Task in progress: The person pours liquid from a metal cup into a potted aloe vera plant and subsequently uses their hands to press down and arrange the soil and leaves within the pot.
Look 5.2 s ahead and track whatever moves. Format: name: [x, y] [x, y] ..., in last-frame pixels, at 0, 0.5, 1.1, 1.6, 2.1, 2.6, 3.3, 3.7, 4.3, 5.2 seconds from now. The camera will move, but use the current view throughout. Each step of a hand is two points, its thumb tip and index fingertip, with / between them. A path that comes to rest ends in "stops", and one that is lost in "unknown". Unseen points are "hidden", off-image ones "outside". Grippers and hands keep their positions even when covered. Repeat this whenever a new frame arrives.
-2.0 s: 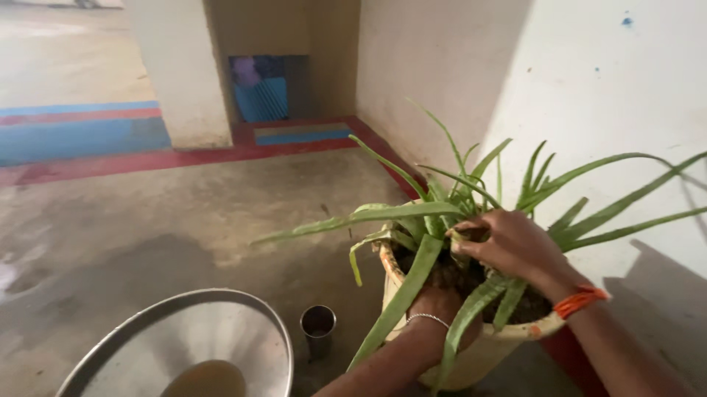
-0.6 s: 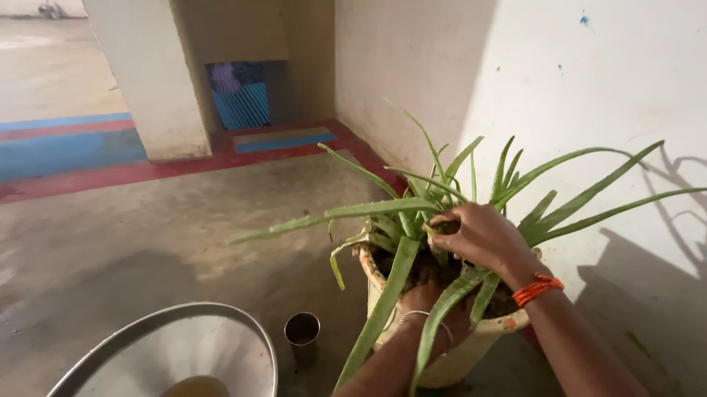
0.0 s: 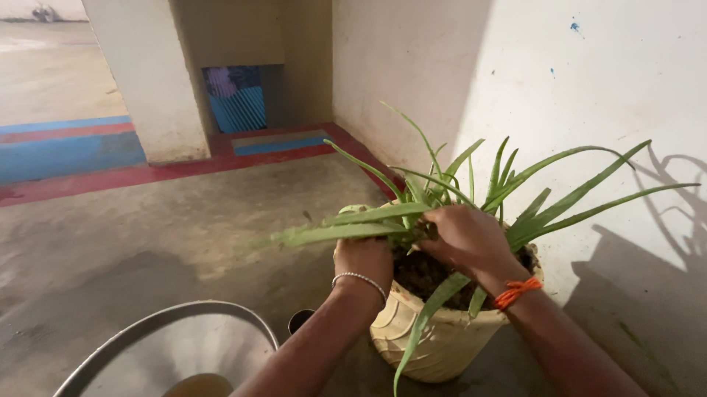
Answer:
left hand: [380, 247]/[380, 231] [406, 270]/[381, 252] [411, 273]/[390, 249] [400, 271]/[370, 235] [392, 264]/[376, 226] [439, 275]/[418, 247] [444, 281]/[428, 255] [454, 276]/[429, 247] [429, 276]/[422, 270] [467, 190]/[445, 224]
right hand: [417, 241]/[428, 229] [406, 230]/[421, 221] [399, 233]/[415, 214] [399, 234]/[411, 217] [402, 235]/[413, 219] [403, 237]/[413, 217] [408, 236]/[416, 220] [405, 236]/[418, 217] [450, 231]/[443, 229] [463, 210]/[463, 202]

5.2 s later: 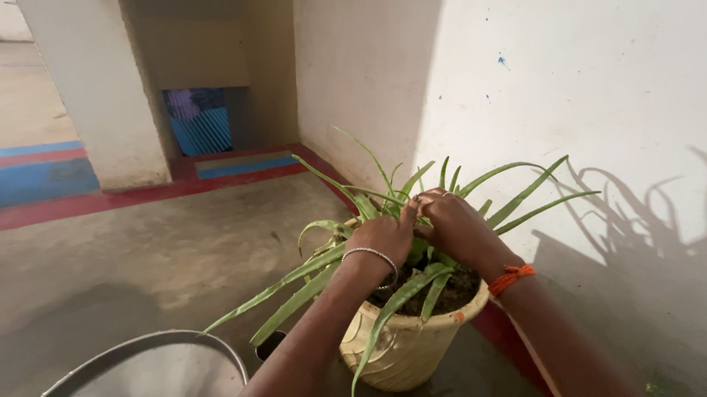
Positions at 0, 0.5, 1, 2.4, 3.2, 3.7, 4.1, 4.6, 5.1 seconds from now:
left hand: [410, 206]/[395, 237] [396, 217]/[393, 215] [401, 225]/[393, 217] [400, 172]/[366, 160] [378, 191]/[349, 186] [269, 240]/[273, 233] outside outside outside
right hand: [407, 224]/[408, 217] [436, 224]/[423, 211] [437, 211]/[431, 206] [396, 237]/[390, 216] [404, 235]/[405, 233] [337, 182]/[333, 192] [150, 384]/[146, 376] outside outside

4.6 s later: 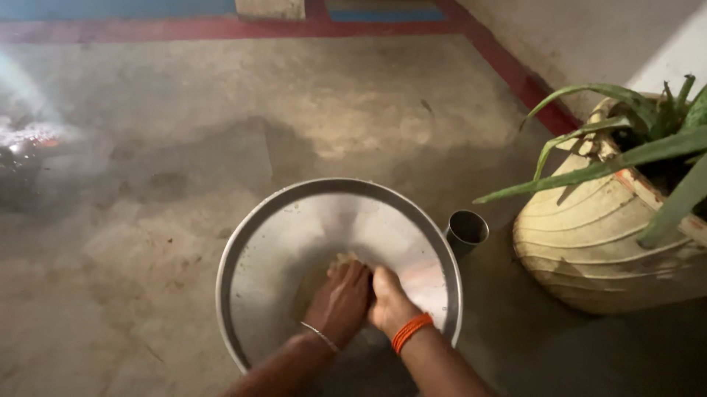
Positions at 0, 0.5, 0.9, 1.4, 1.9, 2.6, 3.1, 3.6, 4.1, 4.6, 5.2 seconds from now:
left hand: [357, 291]/[362, 271] [346, 287]/[346, 281] [324, 272]/[317, 269] [356, 301]/[361, 295] [321, 265]/[320, 258] [347, 270]/[352, 250] [344, 233]/[351, 243] [365, 254]/[364, 245] [357, 256]/[342, 266] [342, 264]/[348, 247] [371, 290]/[361, 279]
right hand: [368, 262]/[346, 265] [354, 281]/[346, 287] [367, 272]/[357, 268] [361, 252]/[338, 264] [365, 264]/[364, 270] [329, 262]/[319, 263] [338, 265]/[347, 264] [371, 242]/[337, 248] [345, 225]/[331, 251] [362, 247]/[364, 271] [352, 279]/[357, 218]

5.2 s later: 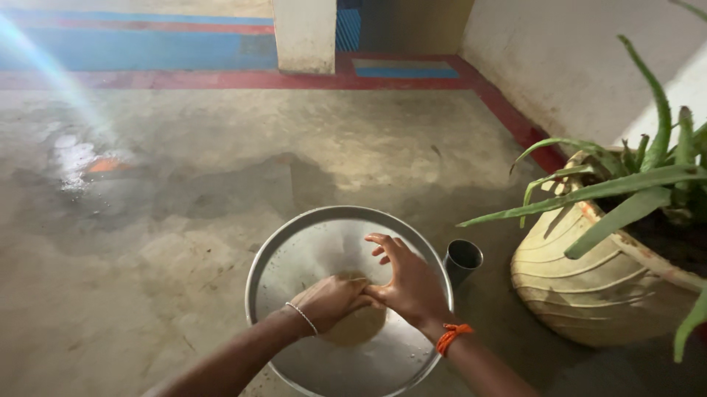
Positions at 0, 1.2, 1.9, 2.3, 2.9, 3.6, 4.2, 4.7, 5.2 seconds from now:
left hand: [376, 301]/[368, 293] [348, 289]/[344, 287] [360, 269]/[364, 261] [370, 255]/[361, 243] [320, 281]/[317, 286] [404, 286]/[402, 290] [367, 235]/[361, 243] [329, 269]/[339, 263] [328, 267]/[337, 269]
right hand: [360, 289]/[367, 237] [328, 308]/[316, 263] [345, 267]/[308, 213] [347, 249]/[344, 243] [361, 303]/[363, 300] [366, 256]/[335, 255] [364, 269]/[352, 269] [376, 286]/[371, 280] [380, 273]/[357, 264]

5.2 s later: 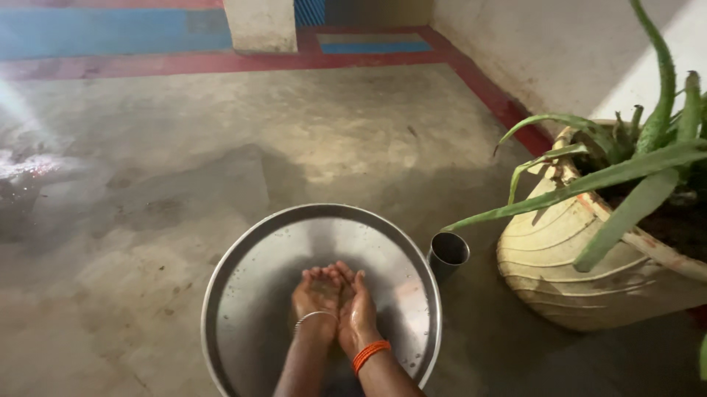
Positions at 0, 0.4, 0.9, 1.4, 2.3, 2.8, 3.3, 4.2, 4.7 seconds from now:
steel cup: [446, 255] [446, 255] [446, 255] [446, 255] [446, 255] [446, 244] [446, 233] [396, 115] outside
left hand: [306, 274]/[316, 276] [342, 161]/[348, 165] [628, 20]/[644, 23] outside/[687, 70] [404, 137]/[380, 142] [316, 249]/[312, 248] [306, 253]/[305, 250] [415, 153]/[363, 102] [621, 105]/[591, 19]
right hand: [362, 277]/[337, 270] [407, 163]/[383, 155] [671, 29]/[671, 4] outside [421, 123]/[412, 106] [416, 229]/[415, 198] [439, 244]/[446, 210] [377, 107]/[390, 92] [666, 117]/[652, 119]

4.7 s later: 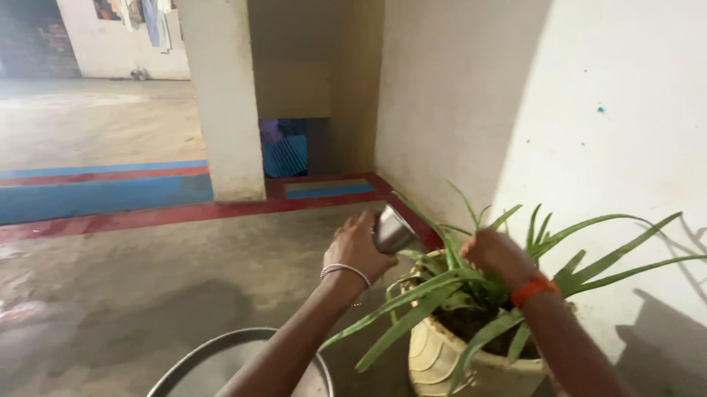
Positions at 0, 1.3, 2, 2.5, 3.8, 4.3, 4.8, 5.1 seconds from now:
steel cup: [391, 230] [459, 243] [443, 240] [498, 243] [522, 241] [525, 218] [490, 196] [518, 203]
left hand: [396, 258]/[373, 209] [447, 273]/[445, 219] [446, 255]/[401, 209] [461, 249]/[464, 258] [464, 246]/[460, 247] [475, 186]/[470, 189] [460, 211]/[467, 220] [462, 233]/[463, 239]
right hand: [475, 252]/[472, 252] [466, 260]/[456, 258] [451, 236]/[438, 223] [479, 268]/[483, 232] [498, 247]/[515, 225] [505, 238]/[516, 201] [477, 221]/[488, 197] [491, 212]/[505, 183]

